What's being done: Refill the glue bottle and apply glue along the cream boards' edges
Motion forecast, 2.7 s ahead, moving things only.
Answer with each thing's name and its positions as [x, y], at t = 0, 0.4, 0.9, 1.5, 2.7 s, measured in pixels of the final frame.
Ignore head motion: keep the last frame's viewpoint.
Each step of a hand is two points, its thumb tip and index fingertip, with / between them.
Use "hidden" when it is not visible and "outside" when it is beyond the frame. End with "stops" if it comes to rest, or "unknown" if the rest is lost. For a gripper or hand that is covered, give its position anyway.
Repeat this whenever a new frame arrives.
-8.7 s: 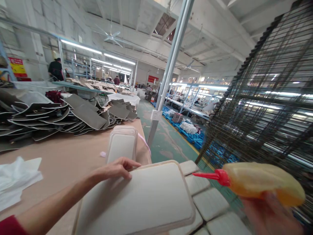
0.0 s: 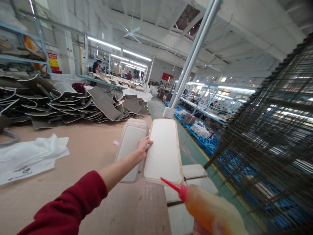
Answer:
amber glue bottle with red nozzle: hidden [226, 169] [224, 172] [206, 167] [224, 181]
cream rounded rectangular board: [163, 151] [165, 173] [166, 172] [159, 171] [168, 177]
left hand: [156, 143]/[154, 136] [161, 155]/[162, 144] [163, 154]/[165, 144] [159, 152]/[164, 143] [171, 160]/[177, 153]

